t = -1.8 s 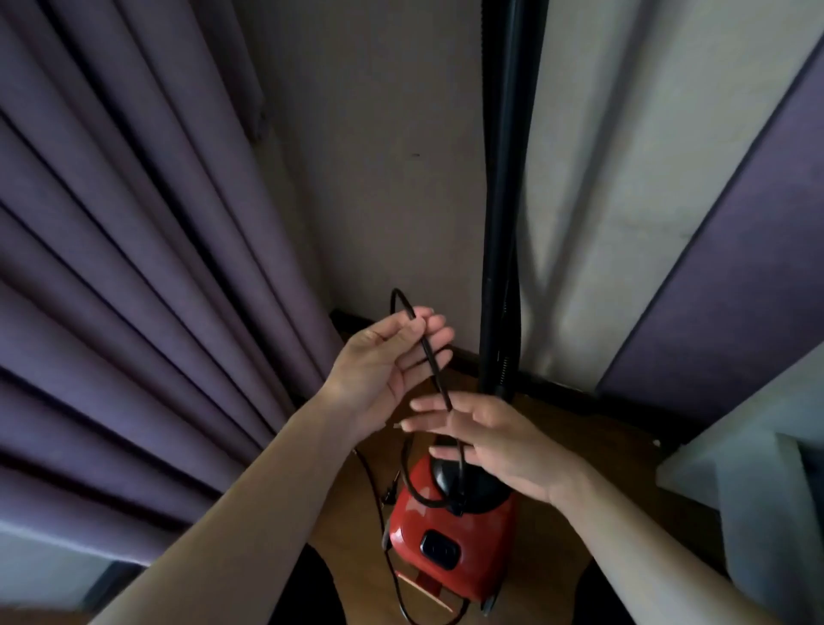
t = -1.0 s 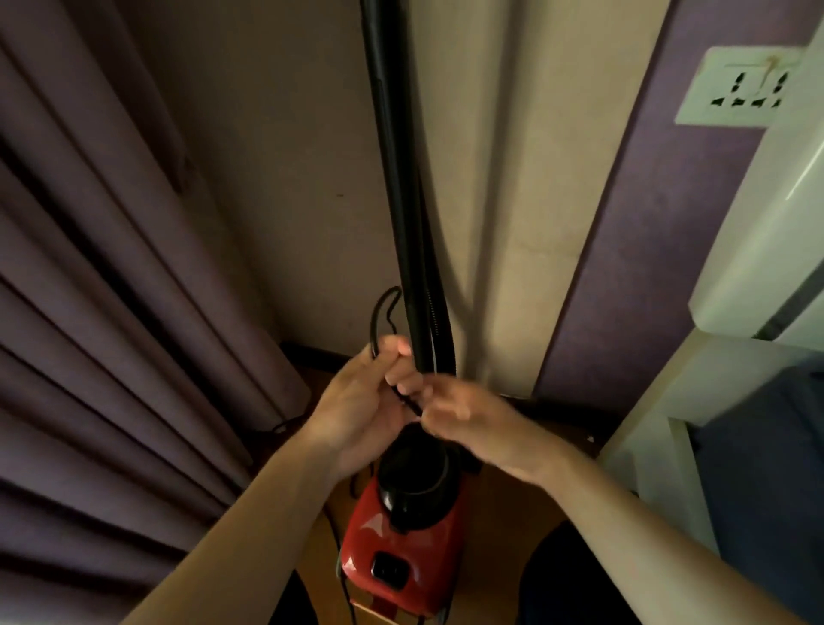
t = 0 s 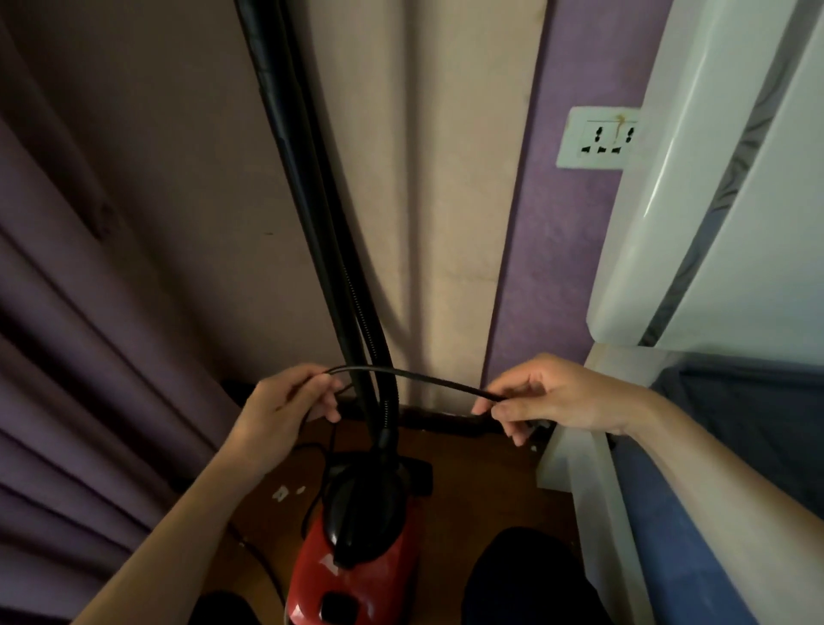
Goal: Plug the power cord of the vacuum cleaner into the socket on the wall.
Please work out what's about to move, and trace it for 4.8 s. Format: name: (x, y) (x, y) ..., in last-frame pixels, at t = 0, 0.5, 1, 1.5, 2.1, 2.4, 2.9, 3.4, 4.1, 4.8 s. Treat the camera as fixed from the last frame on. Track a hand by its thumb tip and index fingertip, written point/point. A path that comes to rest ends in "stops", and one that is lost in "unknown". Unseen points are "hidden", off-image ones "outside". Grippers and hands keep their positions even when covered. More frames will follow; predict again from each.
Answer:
black power cord with plug: (444, 383) (545, 289) (575, 220) (585, 154) (593, 157) (592, 156) (590, 153) (591, 150) (583, 147) (586, 139)
left hand: (328, 377)/(344, 389) (501, 354)/(514, 371) (517, 234)/(510, 201) (513, 187)/(489, 113) (508, 189)/(489, 111) (508, 187)/(488, 112) (507, 189)/(487, 111) (507, 188)/(489, 114) (502, 198)/(493, 123) outside
right hand: (491, 411)/(471, 412) (525, 307)/(523, 290) (571, 238)/(567, 221) (586, 172)/(597, 164) (591, 170)/(594, 160) (596, 160)/(602, 159) (597, 155)/(601, 153) (591, 150)/(603, 158) (566, 178)/(592, 153) outside

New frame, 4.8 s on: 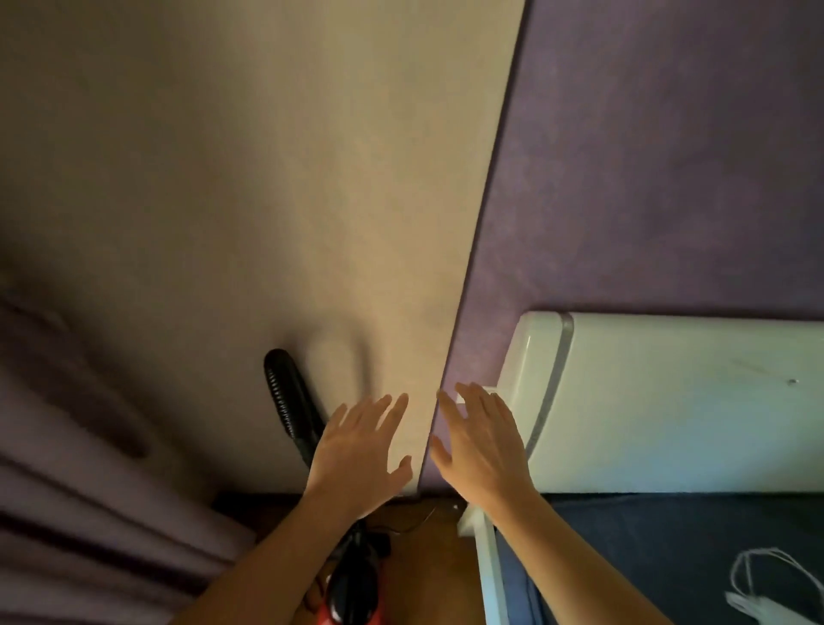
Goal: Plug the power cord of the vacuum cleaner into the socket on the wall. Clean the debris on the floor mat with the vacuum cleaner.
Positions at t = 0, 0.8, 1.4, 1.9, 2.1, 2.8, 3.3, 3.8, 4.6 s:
vacuum cleaner's black wand and hose: (303, 425) (303, 425) (303, 425) (318, 454) (314, 454) (312, 452) (285, 450) (253, 443) (281, 512)
left hand: (417, 461)/(404, 399) (193, 592)/(171, 526) (283, 479)/(261, 445) (316, 438)/(304, 434) (311, 437)/(300, 429) (292, 444)/(286, 434) (260, 449)/(254, 435) (225, 460)/(205, 434) (271, 536)/(249, 518)
right hand: (429, 445)/(447, 401) (350, 514)/(360, 456) (331, 460)/(331, 421) (305, 472)/(303, 451) (302, 467)/(302, 452) (286, 468)/(290, 455) (247, 472)/(254, 459) (223, 469)/(224, 450) (244, 509)/(255, 492)

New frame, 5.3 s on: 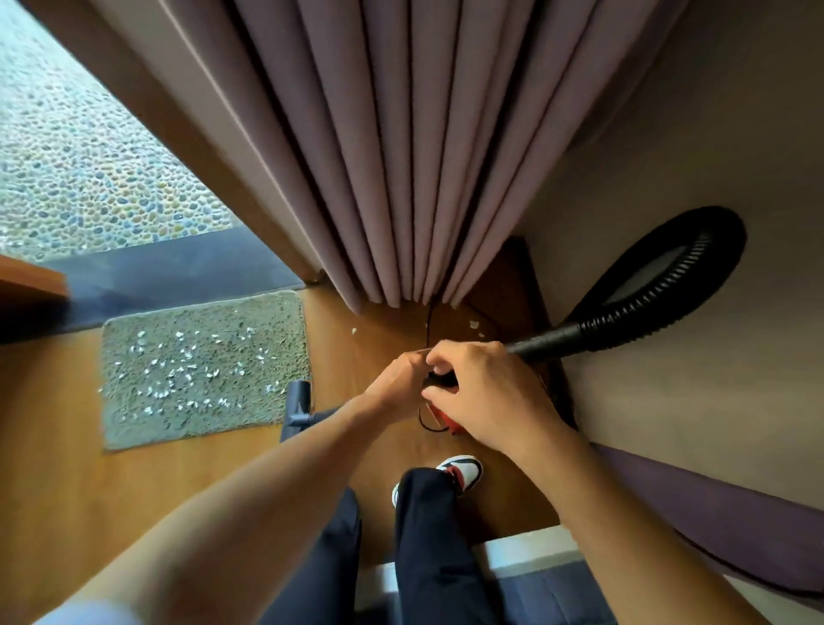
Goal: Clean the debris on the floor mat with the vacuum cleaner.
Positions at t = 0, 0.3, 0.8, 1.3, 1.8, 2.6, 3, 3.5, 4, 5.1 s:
vacuum cleaner's black wand and hose: (440, 374) (349, 401) (242, 417) (253, 439) (295, 466) (329, 476) (335, 473) (336, 469) (325, 476) (318, 520)
left hand: (430, 391)/(445, 380) (371, 414)/(382, 390) (261, 423)/(246, 403) (269, 434)/(264, 428) (308, 450)/(296, 449) (339, 470)/(333, 466) (344, 464)/(337, 461) (346, 462)/(338, 457) (340, 472)/(331, 472) (336, 503)/(336, 496)
right hand: (423, 388)/(428, 362) (388, 426)/(387, 397) (277, 483)/(288, 445) (265, 484)/(267, 453) (310, 500)/(299, 487) (391, 457)/(400, 450) (441, 447)/(444, 414) (444, 447)/(446, 411) (360, 484)/(363, 472) (352, 593)/(354, 582)

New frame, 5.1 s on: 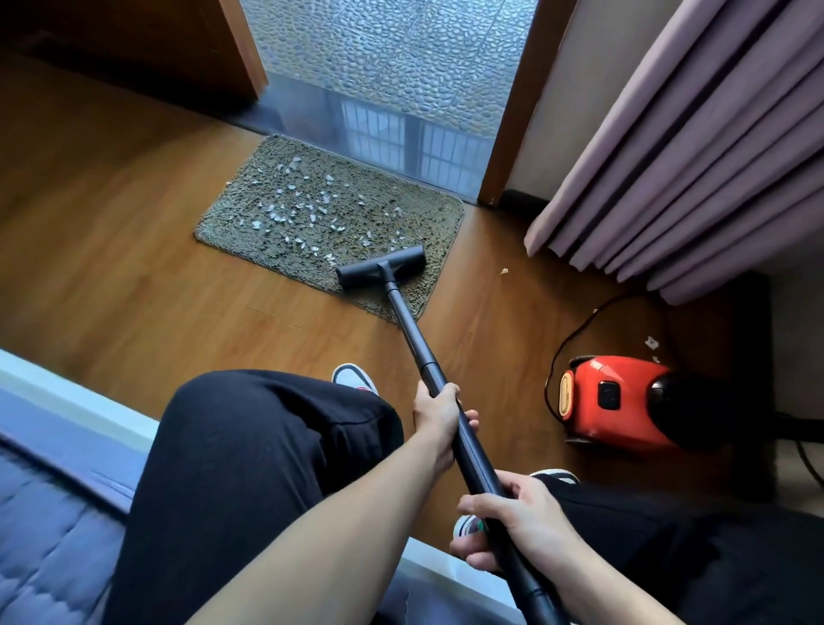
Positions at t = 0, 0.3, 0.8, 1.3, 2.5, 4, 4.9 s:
vacuum cleaner's black wand and hose: (438, 389) (431, 372) (416, 330) (451, 384) (431, 365) (403, 367) (370, 327)
left hand: (453, 395)/(453, 390) (441, 369)/(438, 364) (428, 338)/(426, 335) (467, 386)/(465, 384) (447, 367)/(441, 367) (422, 370)/(417, 370) (388, 329)/(384, 331)
right hand: (459, 512)/(463, 501) (442, 458)/(448, 420) (423, 394)/(427, 367) (473, 484)/(470, 450) (441, 445)/(443, 420) (424, 451)/(419, 428) (390, 391)/(383, 377)

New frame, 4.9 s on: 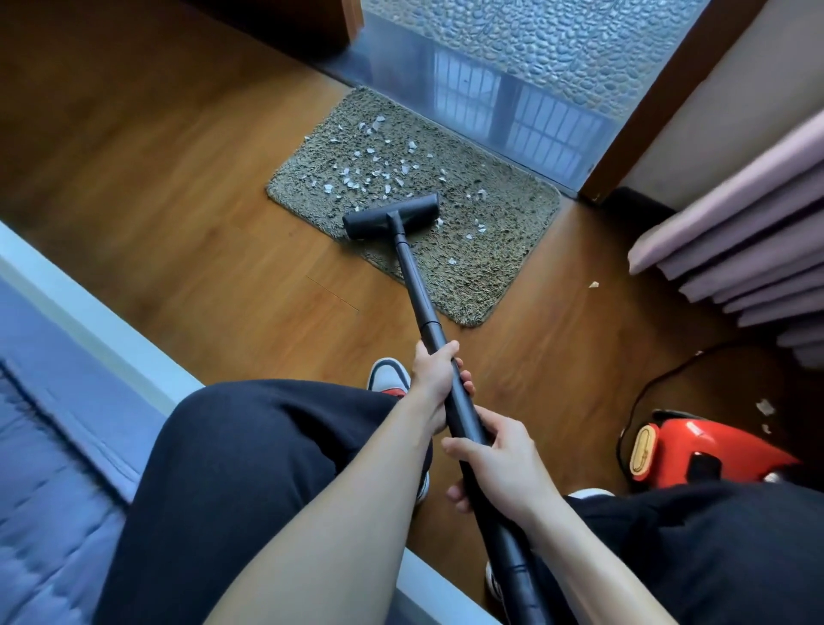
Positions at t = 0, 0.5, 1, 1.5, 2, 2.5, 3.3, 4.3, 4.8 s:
vacuum cleaner's black wand and hose: (438, 350) (460, 411) (454, 378) (434, 346) (502, 408) (517, 451) (503, 385) (527, 354) (528, 288)
left hand: (456, 350)/(450, 350) (480, 406)/(470, 405) (470, 376)/(465, 376) (450, 343)/(441, 342) (516, 409)/(508, 404) (530, 451)/(521, 440) (514, 386)/(505, 381) (534, 361)/(527, 356) (533, 295)/(530, 294)
right hand: (451, 443)/(447, 427) (477, 530)/(472, 507) (469, 484)/(464, 466) (438, 426)/(436, 412) (513, 522)/(512, 502) (529, 588)/(528, 569) (506, 484)/(509, 474) (521, 445)/(524, 429) (523, 352)/(521, 354)

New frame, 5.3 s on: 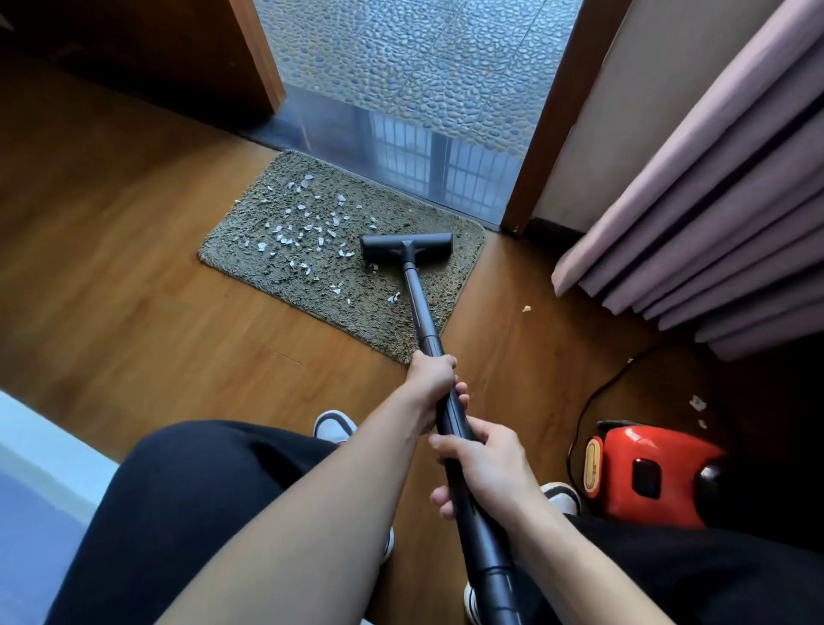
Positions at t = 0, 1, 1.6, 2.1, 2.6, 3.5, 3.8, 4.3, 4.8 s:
vacuum cleaner's black wand and hose: (435, 358) (391, 385) (391, 375) (410, 473) (434, 471) (442, 493) (446, 460) (439, 358) (446, 402)
left hand: (450, 365)/(446, 364) (410, 388)/(406, 387) (410, 380)/(405, 378) (428, 470)/(424, 466) (452, 469)/(447, 464) (459, 489)/(449, 477) (461, 462)/(452, 452) (451, 364)/(450, 361) (461, 404)/(458, 402)
right hand: (433, 443)/(436, 446) (393, 482)/(393, 475) (391, 467)/(395, 464) (414, 612)/(415, 598) (445, 604)/(445, 591) outside/(453, 622) (452, 589)/(452, 580) (437, 437)/(439, 443) (451, 502)/(451, 497)

